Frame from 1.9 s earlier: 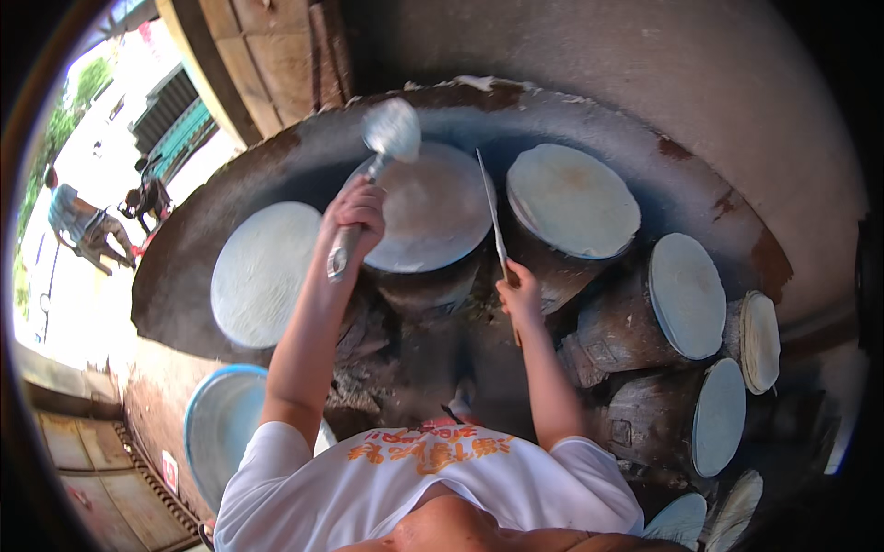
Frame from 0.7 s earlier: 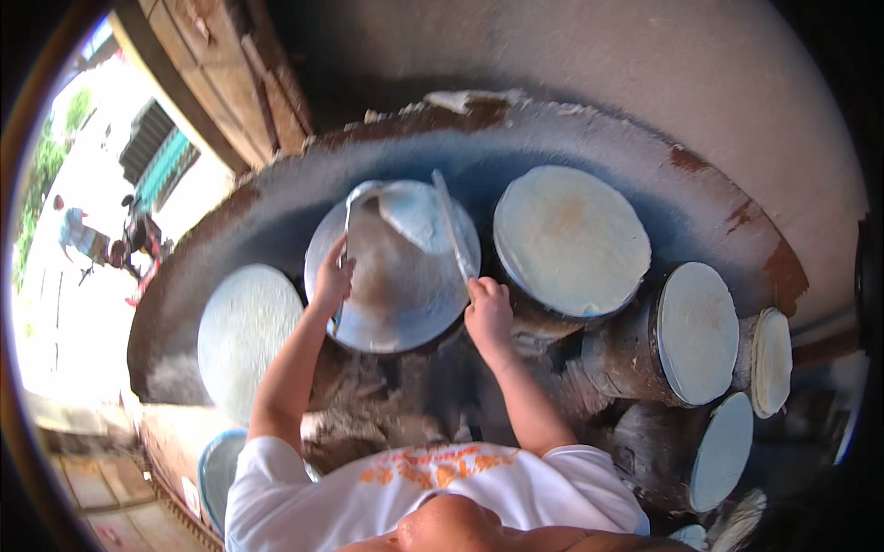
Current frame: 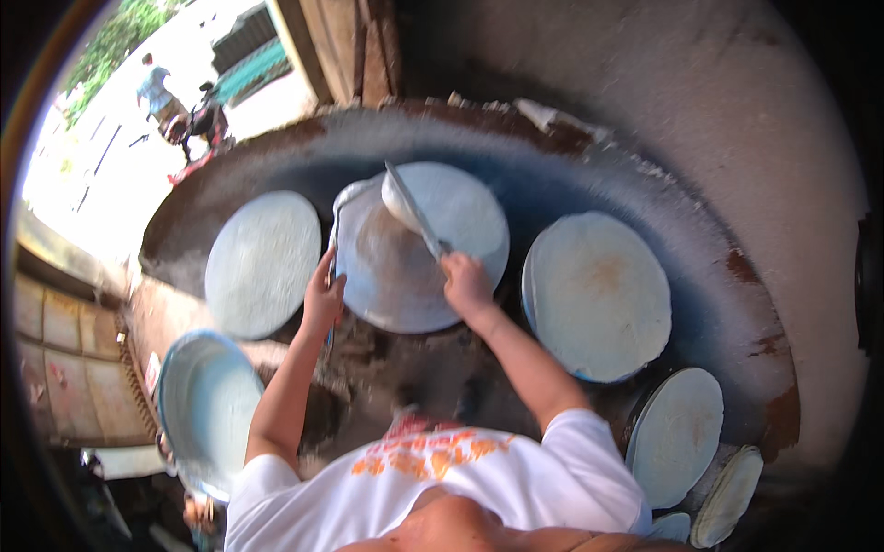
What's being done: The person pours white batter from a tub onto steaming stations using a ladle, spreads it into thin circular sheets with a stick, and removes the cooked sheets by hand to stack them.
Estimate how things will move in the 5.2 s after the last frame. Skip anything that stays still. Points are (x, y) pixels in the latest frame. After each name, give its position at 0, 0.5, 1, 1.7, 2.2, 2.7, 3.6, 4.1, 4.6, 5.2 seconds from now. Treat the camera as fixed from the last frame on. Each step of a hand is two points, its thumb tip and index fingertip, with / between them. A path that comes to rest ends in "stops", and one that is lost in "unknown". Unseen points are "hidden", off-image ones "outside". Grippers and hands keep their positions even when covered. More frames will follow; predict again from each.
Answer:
metal ladle: (334, 232) (348, 257) (380, 307) (343, 338) (370, 309) (239, 308) (270, 309) (378, 276) (473, 253) (390, 238)
long flat wooden spreading stick: (418, 218) (399, 224) (401, 235) (422, 263) (430, 275) (344, 298) (454, 322) (481, 292) (472, 258) (464, 273)
left hand: (345, 280)/(335, 250) (364, 311)/(349, 281) (385, 367)/(375, 333) (365, 401)/(346, 370) (388, 372)/(370, 339) (270, 377)/(249, 333) (289, 384)/(273, 336) (384, 347)/(371, 296) (472, 303)/(472, 268) (388, 241)/(378, 257)
right hand: (453, 273)/(444, 259) (455, 269)/(441, 256) (469, 253)/(453, 246) (510, 266)/(486, 260) (485, 296)/(469, 290) (343, 327)/(349, 322) (463, 364)/(462, 349) (493, 349)/(494, 334) (491, 311)/(493, 293) (501, 333)/(501, 316)

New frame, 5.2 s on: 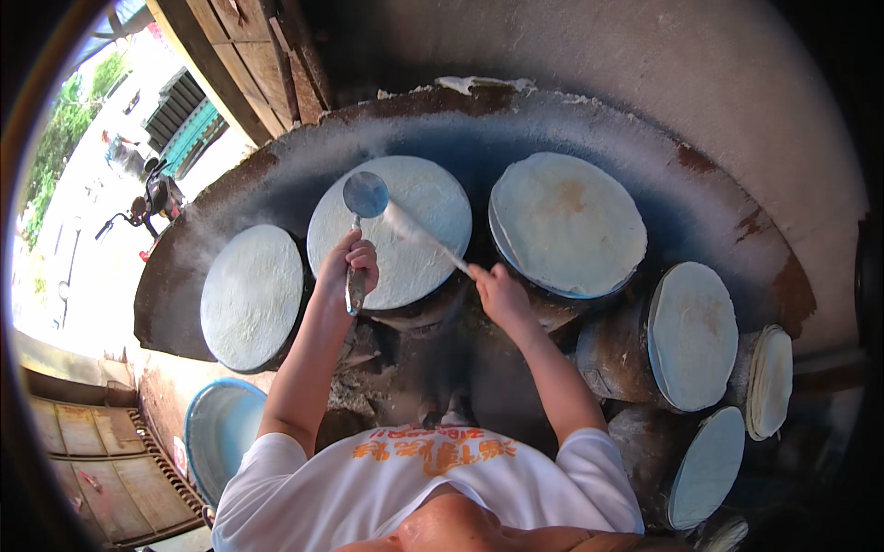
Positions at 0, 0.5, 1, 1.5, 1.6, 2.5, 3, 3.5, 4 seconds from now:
metal ladle: (358, 224) (371, 275) (193, 420) hidden hidden hidden hidden hidden hidden
long flat wooden spreading stick: (432, 243) (392, 266) (447, 243) (495, 302) (600, 332) (758, 285) (805, 308) (821, 418) (789, 394)
thin round cooked sheet: (692, 335) (692, 335) (692, 335) (692, 335) (692, 335) (692, 335) (719, 311) (797, 356) (751, 344)
left hand: (357, 228)/(352, 242) (378, 277)/(376, 294) (210, 440)/(222, 464) (263, 399)/(274, 393) (271, 396)/(274, 391) (524, 315)/(526, 305) (702, 236)/(703, 210) (794, 325)/(795, 324) (727, 328)/(736, 326)
right hand: (482, 285)/(477, 270) (434, 325)/(429, 308) (463, 305)/(463, 289) (501, 384)/(508, 373) (579, 383)/(584, 379) (734, 350)/(742, 344) (768, 357)/(775, 362) (798, 410)/(799, 411) (759, 403)/(761, 398)

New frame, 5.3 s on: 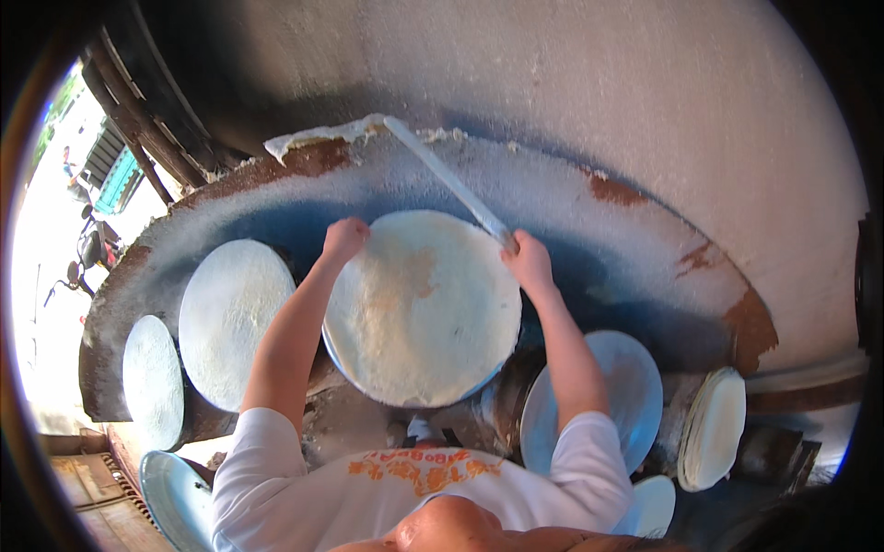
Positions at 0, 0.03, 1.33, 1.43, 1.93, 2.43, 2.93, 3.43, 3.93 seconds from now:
metal ladle: hidden hidden hidden hidden hidden (218, 535) (197, 508) (184, 517) (180, 496)
long flat wooden spreading stick: (450, 182) (451, 179) (802, 491) (775, 517) (743, 471) (563, 543) (219, 477) (189, 474) (213, 490)
thin round cooked sheet with a brown spot: (421, 308) (424, 306) (762, 466) (762, 480) (728, 436) hidden hidden hidden hidden
left hand: (365, 230)/(362, 222) (368, 229)/(365, 224) (777, 412)/(779, 403) (762, 429)/(770, 430) (681, 416)/(693, 415) (413, 534)/(409, 518) (212, 457)/(214, 458) (218, 506)/(214, 498) (210, 473)/(211, 475)
right hand: (502, 251)/(515, 246) (505, 251)/(516, 246) (756, 509)/(760, 504) (752, 508)/(757, 506) (707, 479)/(713, 473) (616, 498)/(615, 489) (287, 503)/(272, 491) (205, 474)/(205, 470) (223, 496)/(219, 487)

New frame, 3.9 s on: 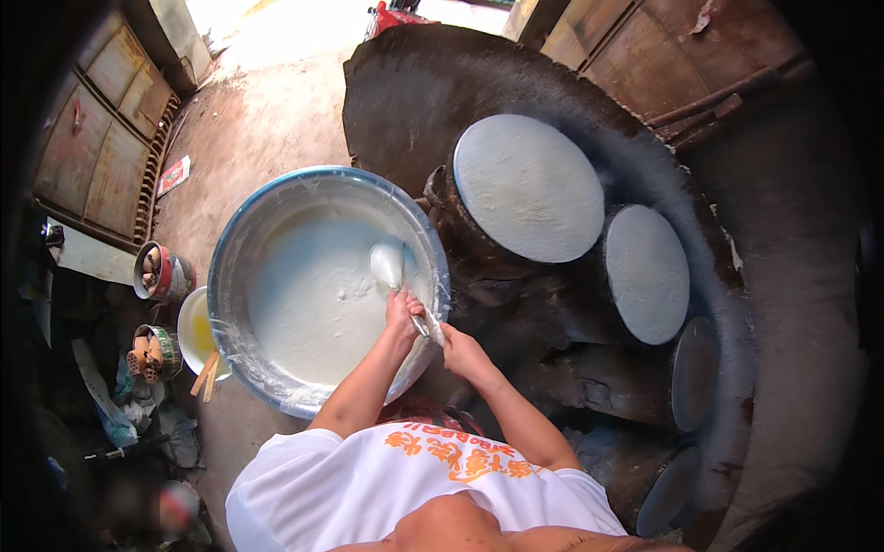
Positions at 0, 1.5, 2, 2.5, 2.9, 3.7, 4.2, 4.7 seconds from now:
metal ladle: (396, 287) (601, 382) (762, 439) (731, 428) (738, 393) (734, 359) (737, 374) (736, 382)
long flat wooden spreading stick: (427, 317) (532, 311) (657, 427) (675, 435) (698, 418) (703, 408) (709, 371) (706, 368)
left hand: (405, 287)/(400, 289) (470, 275)/(456, 306) (745, 399)/(739, 403) (709, 404)/(711, 403) (703, 380)/(711, 373) (691, 345)/(703, 338) (684, 362)/(695, 346) (675, 374)/(687, 356)
right hand: (446, 339)/(439, 323) (540, 396)/(530, 373) (622, 463)/(635, 459) (656, 440)/(662, 440) (674, 425)/(686, 422) (687, 423)/(695, 419) (694, 396)/(697, 389) (696, 401)/(699, 391)

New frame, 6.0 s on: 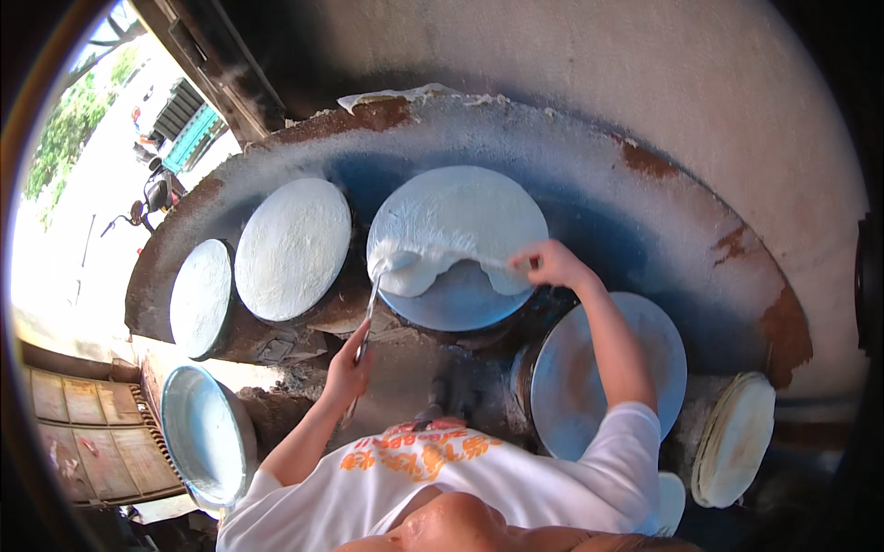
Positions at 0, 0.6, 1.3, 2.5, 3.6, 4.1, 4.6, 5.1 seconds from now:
metal ladle: (373, 297) (364, 305) (233, 275) (431, 264) (383, 313) (396, 286) (634, 447) (660, 393)
long flat wooden spreading stick: (463, 257) (484, 309) (435, 300) (542, 320) (479, 317) (415, 400) (602, 454) (640, 431)
left hand: (368, 362)/(364, 330) (363, 360)/(359, 320) (245, 341)/(247, 292) (401, 293)/(423, 269) (361, 309)/(340, 327) (396, 321)/(405, 305) (632, 439)/(616, 442) (652, 388)/(640, 393)
right hand: (522, 279)/(505, 266) (513, 354)/(510, 340) (412, 321)/(425, 314) (524, 367)/(534, 353) (469, 349)/(479, 333) (438, 451)/(447, 435) (557, 469)/(577, 465) (583, 462)/(599, 458)

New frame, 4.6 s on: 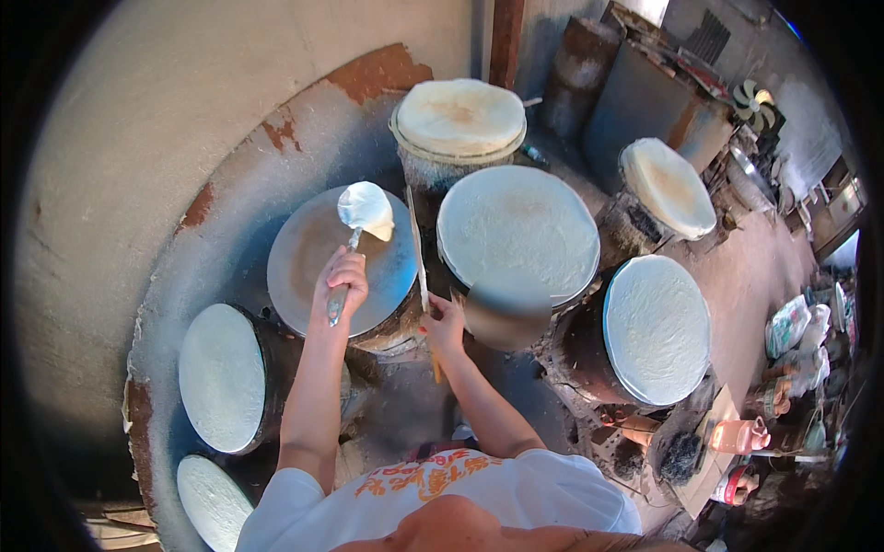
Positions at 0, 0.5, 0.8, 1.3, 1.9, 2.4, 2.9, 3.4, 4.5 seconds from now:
metal ladle: (354, 240) (351, 213) (344, 210) (304, 237) (269, 276) (273, 285) (282, 329) (302, 339) (217, 363)
long flat wooden spreading stick: (420, 269) (395, 231) (394, 222) (395, 226) (344, 230) (334, 240) (345, 262) (355, 240) (358, 328)
left hand: (347, 243)/(340, 258) (347, 221)/(343, 233) (349, 227)/(347, 214) (312, 263)/(302, 247) (277, 299)/(275, 284) (298, 304)/(280, 297) (319, 351)/(294, 346) (339, 370)/(311, 358) (251, 411)/(230, 378)
right hand: (429, 316)/(430, 295) (417, 289)/(417, 272) (419, 282)/(414, 264) (418, 285)/(409, 267) (398, 265)/(381, 255) (394, 247)/(376, 244) (396, 241)/(379, 242) (413, 238)/(395, 239) (361, 353)/(368, 338)

